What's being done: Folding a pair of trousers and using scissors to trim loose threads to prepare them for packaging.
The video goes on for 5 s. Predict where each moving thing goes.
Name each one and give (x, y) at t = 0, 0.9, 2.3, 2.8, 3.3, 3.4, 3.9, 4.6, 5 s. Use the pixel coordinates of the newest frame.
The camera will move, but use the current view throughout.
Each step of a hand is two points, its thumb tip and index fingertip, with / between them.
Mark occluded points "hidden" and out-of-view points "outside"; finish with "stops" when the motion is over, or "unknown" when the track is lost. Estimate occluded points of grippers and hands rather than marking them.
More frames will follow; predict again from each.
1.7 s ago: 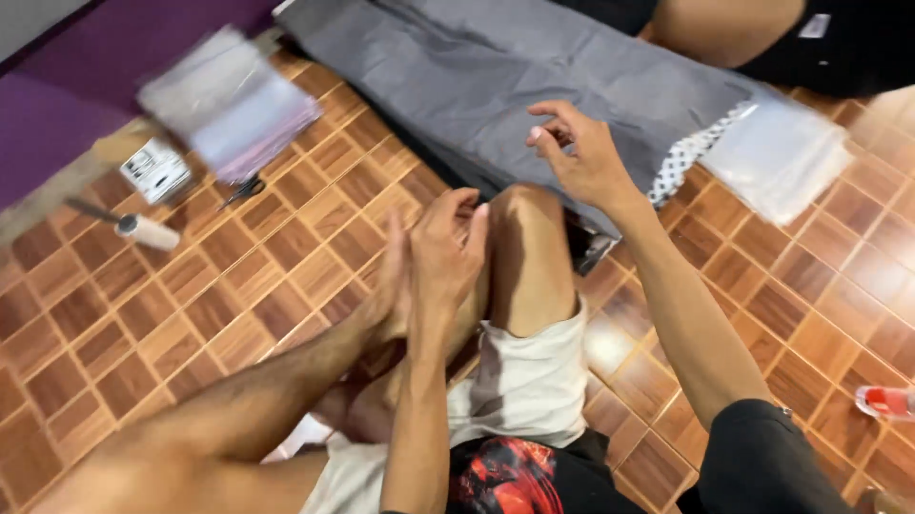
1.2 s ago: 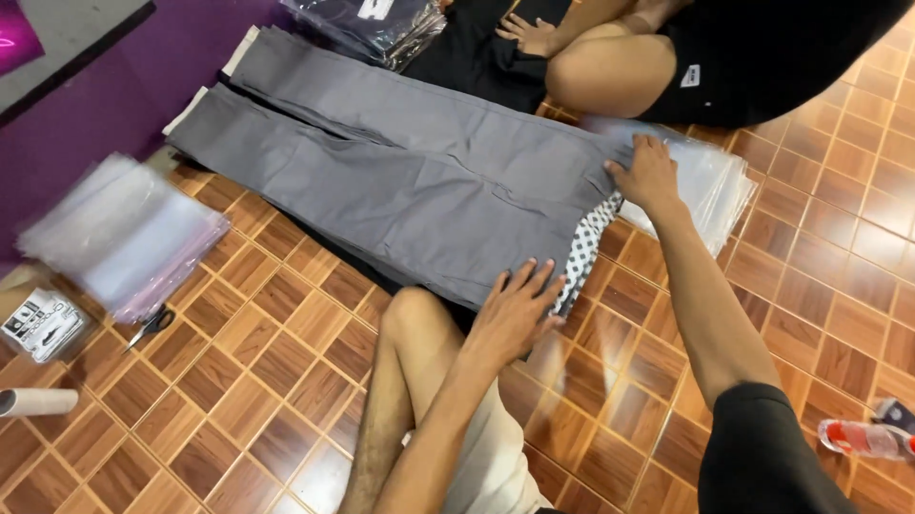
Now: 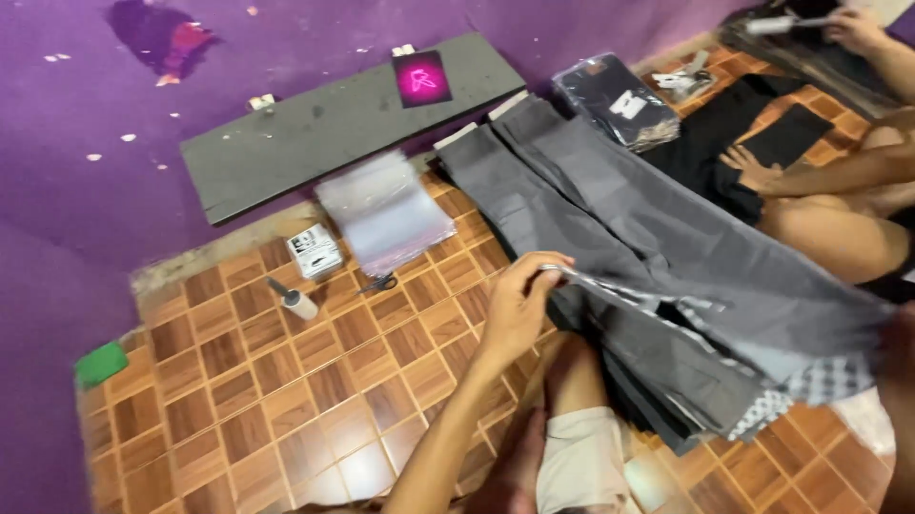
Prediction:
grey trousers with patterned waistband lining: (686, 271) (501, 368) (387, 415) (362, 476) (364, 445) (378, 441) (410, 452) (412, 475) (402, 468)
left hand: (553, 273)/(567, 265) (436, 474)/(406, 429) outside (248, 454)/(249, 442) (258, 438)/(236, 431) (275, 443)/(250, 443) (351, 462)/(337, 464) (354, 466)/(361, 467) (340, 477)/(350, 482)
right hand: (850, 345)/(847, 356) (538, 402)/(500, 362) (458, 430)/(464, 418) outside (438, 393)/(439, 396) (441, 390)/(438, 395) (442, 415)/(435, 418) (454, 424)/(437, 434) (452, 424)/(438, 427)

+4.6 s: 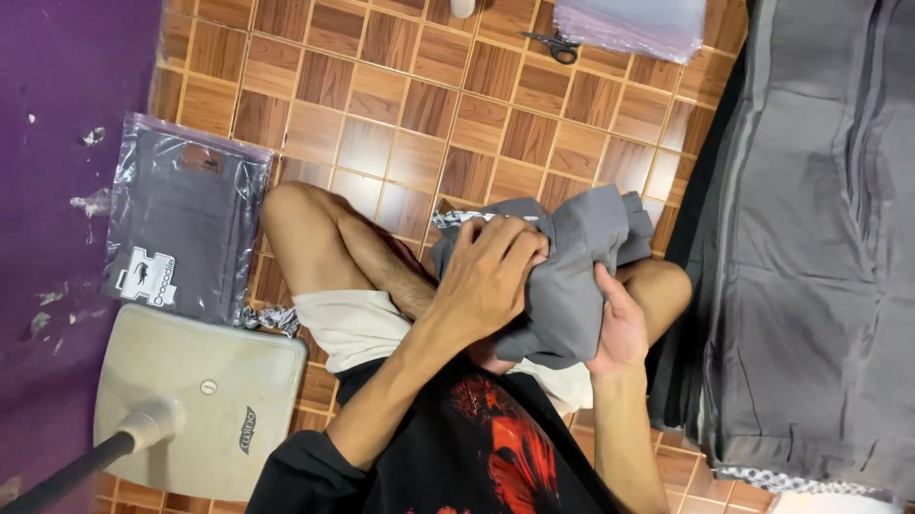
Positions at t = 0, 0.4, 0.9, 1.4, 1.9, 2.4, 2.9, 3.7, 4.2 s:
grey trousers with patterned waistband lining: (555, 283) (554, 271) (552, 246) (550, 244) (538, 263) (526, 259) (543, 259) (545, 253) (545, 245)
black-handled scissors: (555, 46) (555, 46) (555, 46) (555, 46) (597, 183) (601, 189) (564, 322) (545, 293) (544, 291)
left hand: (541, 247)/(543, 251) (523, 245)/(529, 259) (524, 240)/(526, 249) (504, 234)/(506, 233) (495, 253)/(496, 255) (484, 243)/(485, 247) (514, 245)/(516, 244) (516, 248)/(516, 254) (513, 245)/(512, 253)
right hand: (607, 265)/(576, 254) (611, 267)/(586, 251) (591, 138)/(587, 127) (580, 118)/(580, 108) (590, 206)/(597, 192) (599, 208)/(610, 193) (581, 324)/(551, 312) (548, 291)/(530, 293) (543, 293)/(533, 297)

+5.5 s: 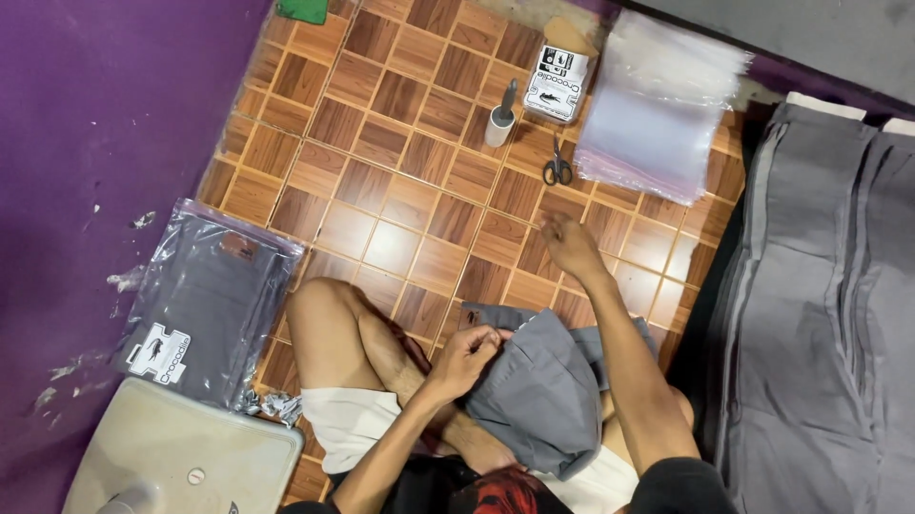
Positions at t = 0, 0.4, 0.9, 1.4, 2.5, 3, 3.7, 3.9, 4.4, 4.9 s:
grey trousers with patterned waistband lining: (540, 385) (542, 400) (586, 381) (609, 407) (538, 441) (523, 394) (546, 382) (551, 383) (561, 380) (557, 387)
left hand: (497, 337)/(496, 354) (420, 341)/(428, 351) (374, 382)/(363, 363) (544, 338)/(528, 319) (488, 448)/(494, 417) (429, 411)/(403, 394) (534, 420)/(535, 403) (529, 389)/(529, 390) (545, 406)/(548, 401) (565, 439)/(570, 427)
right hand: (547, 230)/(543, 224) (573, 384)/(572, 384) (668, 366)/(647, 351) (749, 413)/(736, 397) (599, 373)/(594, 362) (590, 375)/(578, 385) (541, 404)/(534, 410) (561, 409)/(567, 418) (536, 407)/(528, 411) (550, 423)/(573, 402)

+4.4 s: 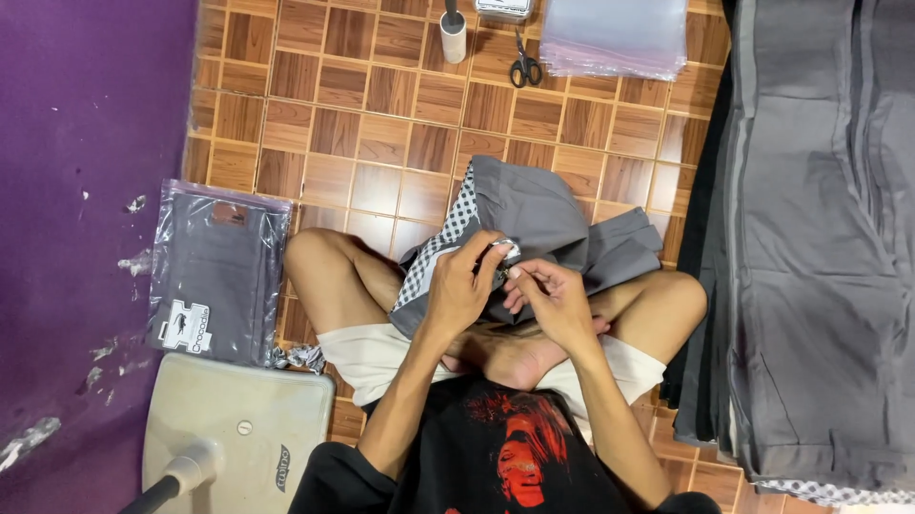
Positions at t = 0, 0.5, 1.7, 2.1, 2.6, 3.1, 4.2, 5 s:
grey trousers with patterned waistband lining: (526, 231) (518, 231) (538, 260) (530, 261) (521, 270) (536, 260) (582, 267) (571, 274)
left hand: (505, 244)/(510, 244) (521, 261)/(527, 252) (478, 273)/(462, 268) (473, 276)/(468, 280) (485, 295)/(485, 301) (467, 266)/(461, 262) (492, 297)/(497, 256) (467, 318)/(489, 314)
right hand: (515, 271)/(509, 278) (528, 280)/(545, 253) (616, 281)/(603, 284) (598, 308)/(587, 322) (560, 249)/(557, 226) (600, 268)/(602, 273) (664, 274)/(655, 240) (673, 273)/(674, 222)

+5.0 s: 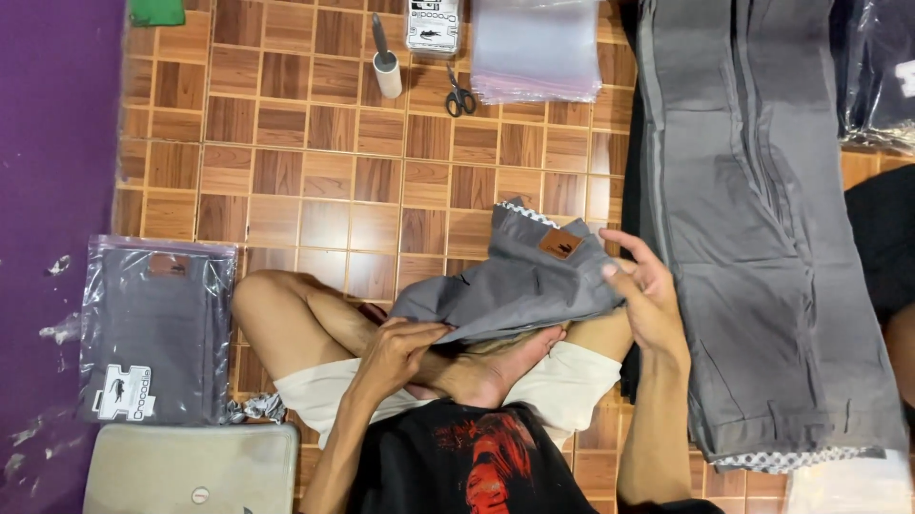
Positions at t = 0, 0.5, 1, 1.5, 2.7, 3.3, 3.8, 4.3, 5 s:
grey trousers with patterned waistband lining: (522, 283) (531, 279) (524, 286) (498, 264) (464, 254) (461, 243) (460, 242) (460, 251) (443, 268)
left hand: (429, 337)/(449, 331) (421, 325)/(433, 317) (437, 333)/(442, 317) (408, 289)/(416, 292) (386, 259)/(368, 256) (407, 279)/(407, 259) (446, 288)/(442, 275) (436, 285)/(439, 292) (407, 281)/(409, 271)
right hand: (613, 271)/(608, 224) (622, 258)/(659, 205) (602, 286)/(631, 234) (563, 276)/(600, 190) (541, 244)/(550, 236) (532, 270)/(555, 266) (532, 274)/(537, 268) (535, 273)/(539, 248) (553, 353)/(547, 338)

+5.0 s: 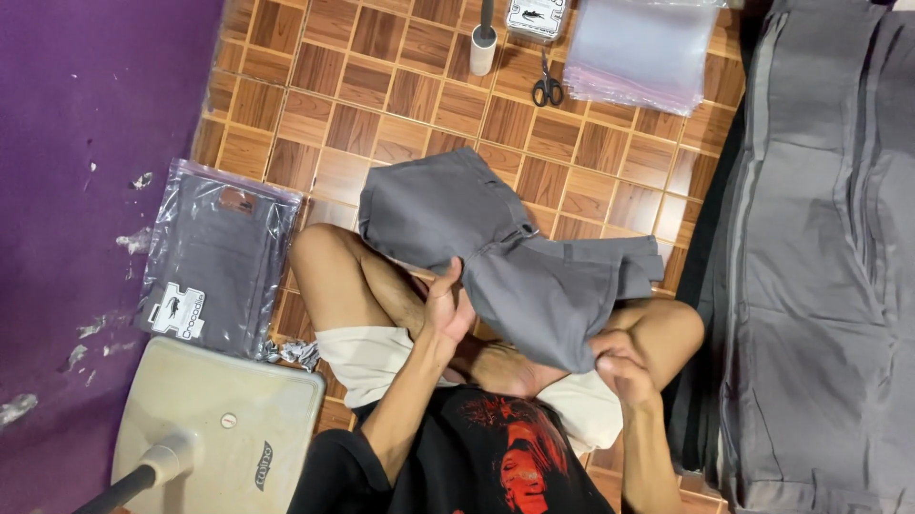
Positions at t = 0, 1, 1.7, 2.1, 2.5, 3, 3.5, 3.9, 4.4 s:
grey trousers with patterned waistband lining: (500, 257) (489, 273) (489, 276) (481, 278) (483, 281) (498, 286) (517, 245) (511, 239) (506, 252)
left hand: (463, 261)/(467, 253) (470, 296)/(450, 272) (465, 296)/(449, 272) (464, 297)/(449, 271) (471, 310)/(457, 271) (466, 301)/(458, 279) (488, 299)/(476, 293) (496, 286)/(480, 279) (490, 276)/(481, 282)
right hand: (592, 365)/(589, 349) (567, 256)/(559, 252) (562, 305)/(568, 281) (545, 273)/(562, 269) (521, 280)/(538, 270) (588, 263)/(581, 262) (592, 179)/(598, 163) (502, 292)/(503, 271) (506, 299)/(511, 283)

